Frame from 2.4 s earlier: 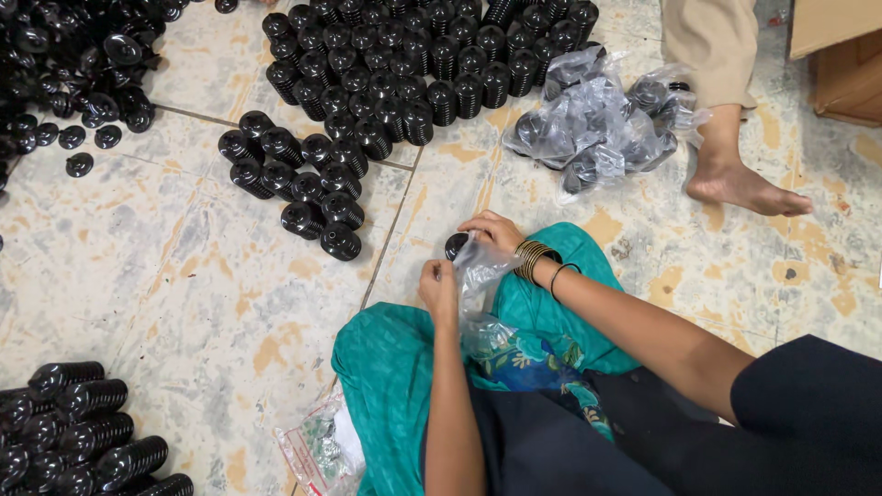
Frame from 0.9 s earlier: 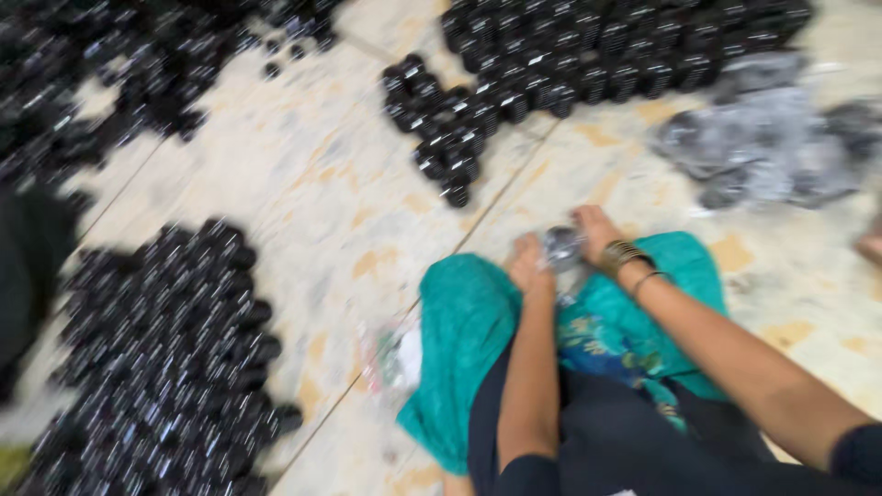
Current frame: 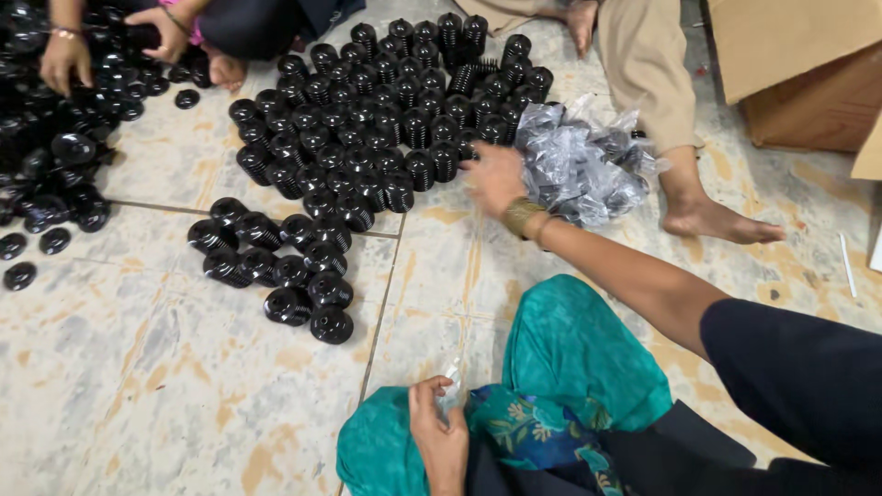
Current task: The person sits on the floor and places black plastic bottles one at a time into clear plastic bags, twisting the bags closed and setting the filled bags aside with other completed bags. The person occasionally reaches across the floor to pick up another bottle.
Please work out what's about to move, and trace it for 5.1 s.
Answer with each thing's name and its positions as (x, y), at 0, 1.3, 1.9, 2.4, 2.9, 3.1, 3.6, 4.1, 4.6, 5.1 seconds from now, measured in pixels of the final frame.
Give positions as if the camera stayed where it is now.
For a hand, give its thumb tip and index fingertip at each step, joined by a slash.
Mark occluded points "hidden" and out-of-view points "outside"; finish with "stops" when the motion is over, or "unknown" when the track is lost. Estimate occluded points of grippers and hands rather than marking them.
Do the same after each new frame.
clear plastic bag: (449, 387) (473, 358) (481, 373) (488, 384) (507, 383) (507, 382) (513, 394) (501, 376) (473, 357) (479, 367)
left hand: (448, 414)/(445, 387) (473, 379)/(439, 348) (477, 373)/(469, 392) (456, 363)/(466, 381) (469, 357)/(478, 371) (482, 367)/(485, 365) (478, 375)/(491, 385) (473, 364)/(480, 367) (443, 334)/(439, 336) (455, 373)/(450, 366)
right hand: (466, 195)/(456, 166) (483, 351)/(483, 353) (487, 354)/(478, 351) (488, 352)/(488, 356) (506, 344)/(506, 354) (509, 341)/(500, 346) (508, 356)/(501, 358) (507, 339)/(497, 334) (475, 324)/(455, 320) (484, 337)/(462, 326)

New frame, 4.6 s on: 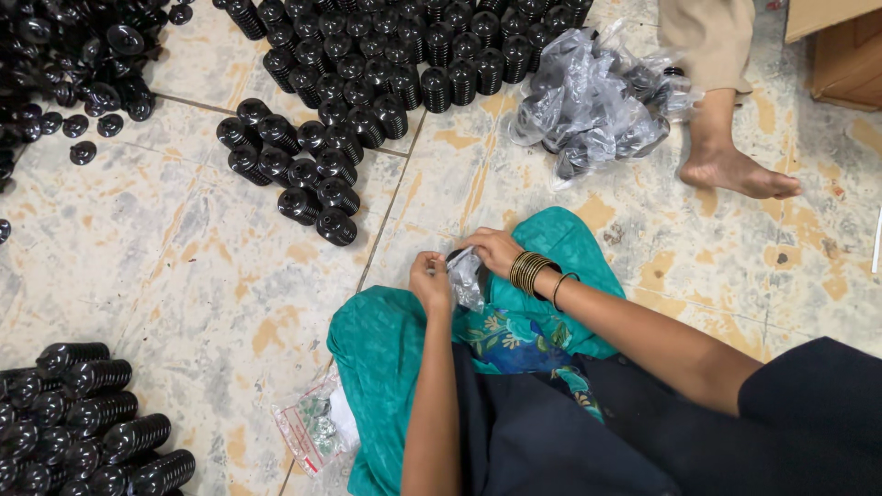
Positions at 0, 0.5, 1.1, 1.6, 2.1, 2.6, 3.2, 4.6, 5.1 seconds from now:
black ribbed plastic bottle: (460, 262) (460, 262) (460, 262) (460, 262) (450, 264) (447, 261) (448, 263) (573, 169) (573, 169)
clear plastic bag: (467, 278) (472, 288) (458, 281) (454, 276) (446, 266) (442, 263) (446, 263) (579, 166) (579, 166)
clear packet with red and green print: (316, 423) (316, 423) (316, 423) (316, 423) (316, 423) (316, 423) (316, 423) hidden (336, 386)
left hand: (442, 253)/(438, 254) (450, 291)/(446, 285) (437, 258)/(436, 264) (434, 266)/(438, 272) (438, 274)/(439, 279) (432, 270)/(435, 278) (424, 261)/(425, 269) (371, 319)/(358, 320) (306, 391)/(294, 398)
right hand: (474, 248)/(455, 242) (480, 261)/(461, 248) (473, 257)/(462, 254) (467, 254)/(459, 252) (468, 255)/(454, 240) (461, 258)/(453, 239) (463, 261)/(456, 251) (522, 168)/(526, 121) (497, 244)/(496, 234)

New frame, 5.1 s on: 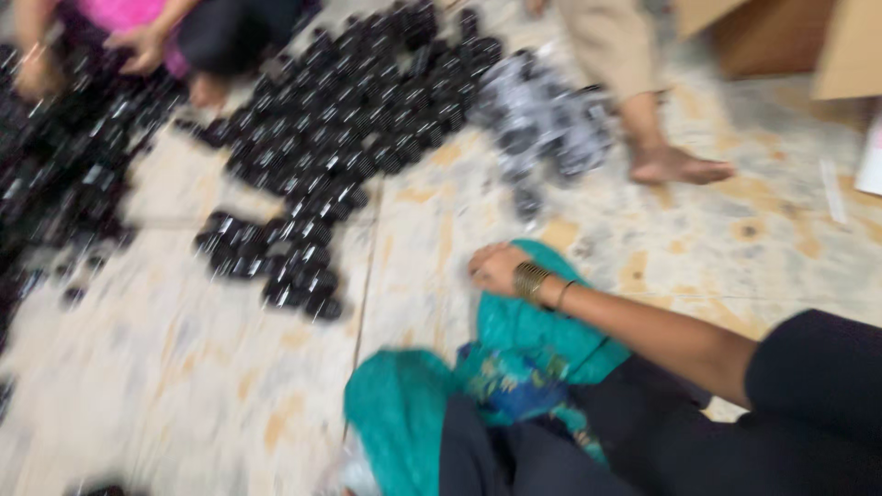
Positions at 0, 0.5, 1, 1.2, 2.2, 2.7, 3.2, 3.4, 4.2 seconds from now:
clear packet with red and green print: (354, 466) (311, 467) (329, 472) (340, 471) (375, 440) (366, 439) (384, 412) (386, 407) (394, 402)
bundle of whitish plastic bags: hidden hidden (348, 467) (357, 463) (405, 382) (456, 315) (443, 311) (418, 341) (444, 314)
left hand: (329, 476)/(319, 487) (316, 468)/(305, 456) outside/(312, 460) outside/(318, 460) (357, 455)/(345, 456) (345, 474)/(338, 479) (394, 443)/(348, 424) (404, 439)/(388, 402) (438, 415)/(391, 397)
right hand: (480, 282)/(476, 273) (457, 304)/(447, 301) (403, 399)/(375, 369) (390, 416)/(374, 398) (425, 356)/(424, 342) (458, 301)/(453, 301) (458, 304)/(433, 297) (415, 352)/(405, 343) (434, 319)/(428, 313)

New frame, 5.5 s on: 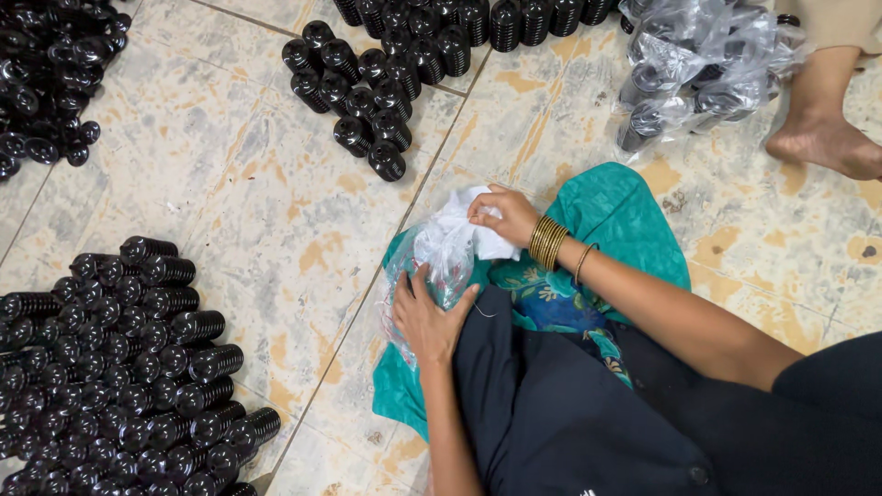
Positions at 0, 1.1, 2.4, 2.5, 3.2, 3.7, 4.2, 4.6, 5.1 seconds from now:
bundle of whitish plastic bags: (475, 225) (519, 169) (570, 168) (582, 191) (414, 209) (409, 230) (415, 223) (461, 222) (456, 155)
black ribbed plastic bottle: (386, 161) (386, 161) (386, 161) (386, 161) (386, 161) (389, 164) (422, 178) stops
left hand: (474, 288)/(423, 267) outside unknown
right hand: (473, 223)/(473, 219) (524, 160)/(525, 158) (571, 162)/(542, 149) (586, 182)/(549, 177) (498, 155)/(492, 138) (407, 177)/(383, 149) (444, 189)/(426, 159) (477, 185)/(471, 179) (488, 146)/(478, 135)

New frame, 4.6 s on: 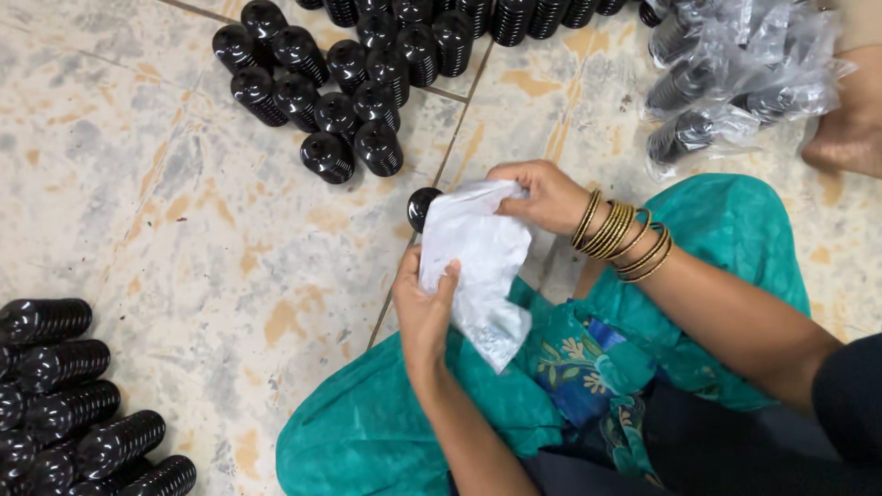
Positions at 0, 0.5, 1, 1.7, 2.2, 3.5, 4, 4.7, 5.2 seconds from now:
bundle of whitish plastic bags: (477, 262) (471, 180) (429, 295) (415, 313) (417, 328) (458, 292) (457, 293) (462, 278) (458, 279)
left hand: (454, 263)/(443, 249) (389, 301)/(378, 279) (415, 268)/(410, 253) (352, 303)/(367, 287) (345, 291)/(351, 282) (433, 254)/(433, 264) (443, 260)/(431, 263) (435, 243)/(432, 249) (431, 238)/(431, 254)
right hand: (492, 213)/(483, 206) (514, 167)/(501, 154) (487, 356)/(454, 331) (470, 333)/(446, 310) (472, 205)/(480, 217) (459, 235)/(462, 235) (460, 251)/(455, 236) (466, 227)/(476, 240) (468, 237)/(474, 233)

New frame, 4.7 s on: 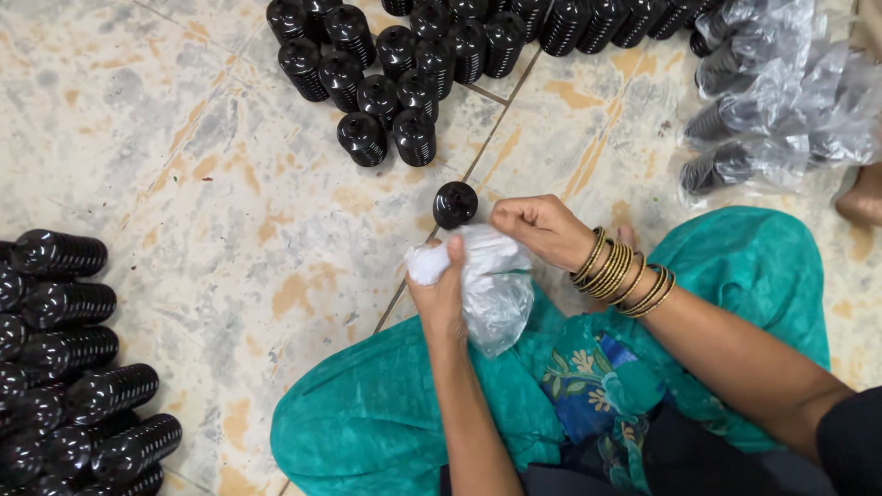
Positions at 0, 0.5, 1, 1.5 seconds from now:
right hand: (491, 228)/(498, 243) (492, 238)/(498, 236) (486, 233)/(488, 234) (486, 225)/(484, 230)

